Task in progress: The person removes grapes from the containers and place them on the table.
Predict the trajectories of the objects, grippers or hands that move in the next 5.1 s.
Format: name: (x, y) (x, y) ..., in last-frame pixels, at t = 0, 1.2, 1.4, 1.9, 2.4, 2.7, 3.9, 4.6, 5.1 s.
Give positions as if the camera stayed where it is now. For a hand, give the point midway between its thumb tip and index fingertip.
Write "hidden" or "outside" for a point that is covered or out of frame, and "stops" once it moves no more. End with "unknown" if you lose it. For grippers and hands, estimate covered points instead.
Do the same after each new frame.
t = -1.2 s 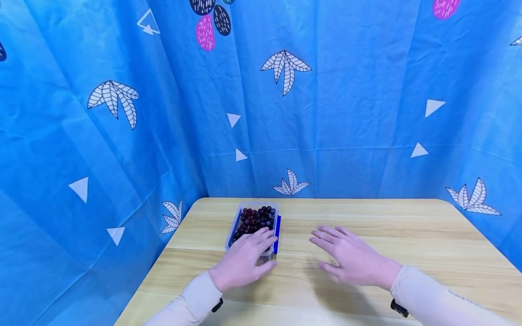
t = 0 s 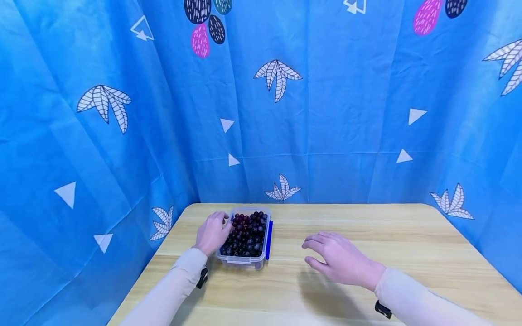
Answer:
clear plastic container with blue clips: (245, 237) (246, 237) (246, 237) (246, 237) (247, 238) (250, 241) (265, 253) (271, 258) (272, 260)
bunch of black grapes: (245, 245) (245, 245) (245, 245) (245, 245) (247, 246) (250, 250) (267, 262) (273, 268) (274, 271)
bunch of dark purple grapes: (257, 223) (257, 223) (257, 223) (257, 223) (259, 223) (262, 225) (275, 234) (281, 238) (282, 240)
left hand: (226, 222) (226, 223) (226, 223) (226, 223) (227, 223) (229, 225) (241, 234) (246, 239) (247, 240)
right hand: (300, 254) (269, 223) (264, 220) (262, 220) (264, 220) (266, 223) (280, 232) (286, 237) (288, 239)

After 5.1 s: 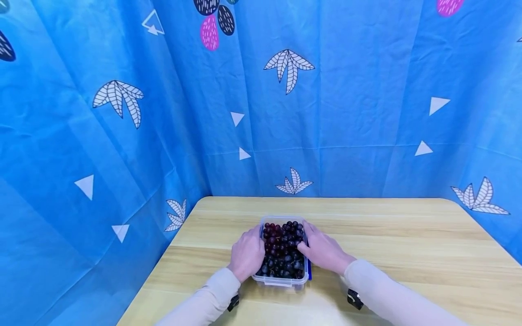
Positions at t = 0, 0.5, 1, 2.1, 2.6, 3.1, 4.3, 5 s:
right hand: (298, 232) (299, 232) (299, 232) (284, 252) (284, 269) (288, 269) (287, 264) (283, 256)

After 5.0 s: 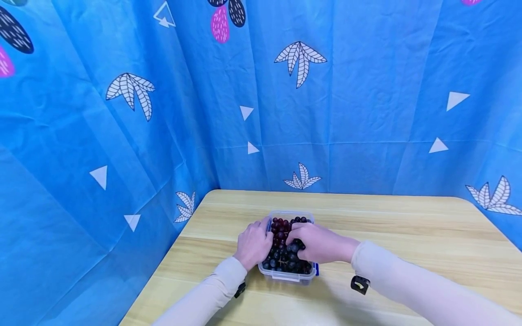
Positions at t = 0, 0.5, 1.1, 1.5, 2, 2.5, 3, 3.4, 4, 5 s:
right hand: (290, 250) (298, 245) (307, 243) (304, 247) (288, 249) (282, 264) (284, 270) (283, 271) (284, 269) (282, 246)

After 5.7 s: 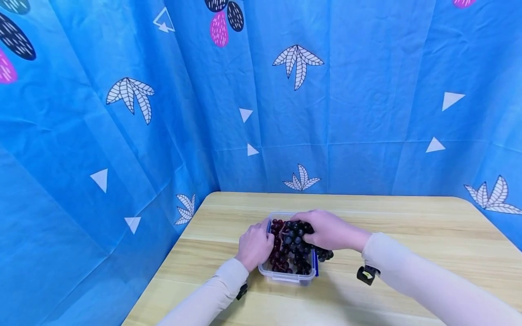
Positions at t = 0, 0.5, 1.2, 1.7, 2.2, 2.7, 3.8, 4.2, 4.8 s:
bunch of black grapes: (304, 242) (317, 231) (332, 234) (333, 240) (332, 243) (332, 243) (334, 245) (332, 246) (328, 246)
right hand: (294, 230) (312, 218) (326, 219) (332, 226) (332, 228) (334, 230) (331, 231) stops

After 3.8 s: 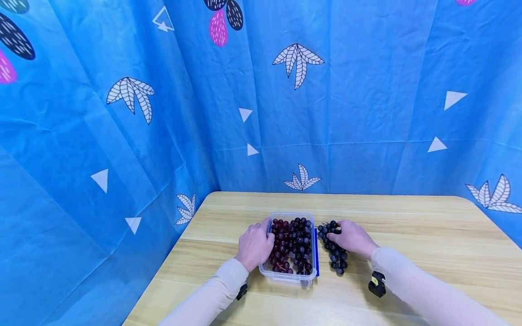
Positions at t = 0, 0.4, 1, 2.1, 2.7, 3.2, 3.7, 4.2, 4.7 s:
right hand: (331, 231) (328, 232) (328, 233) (333, 230) (334, 226) (322, 225) (305, 224) (298, 222) (294, 222)

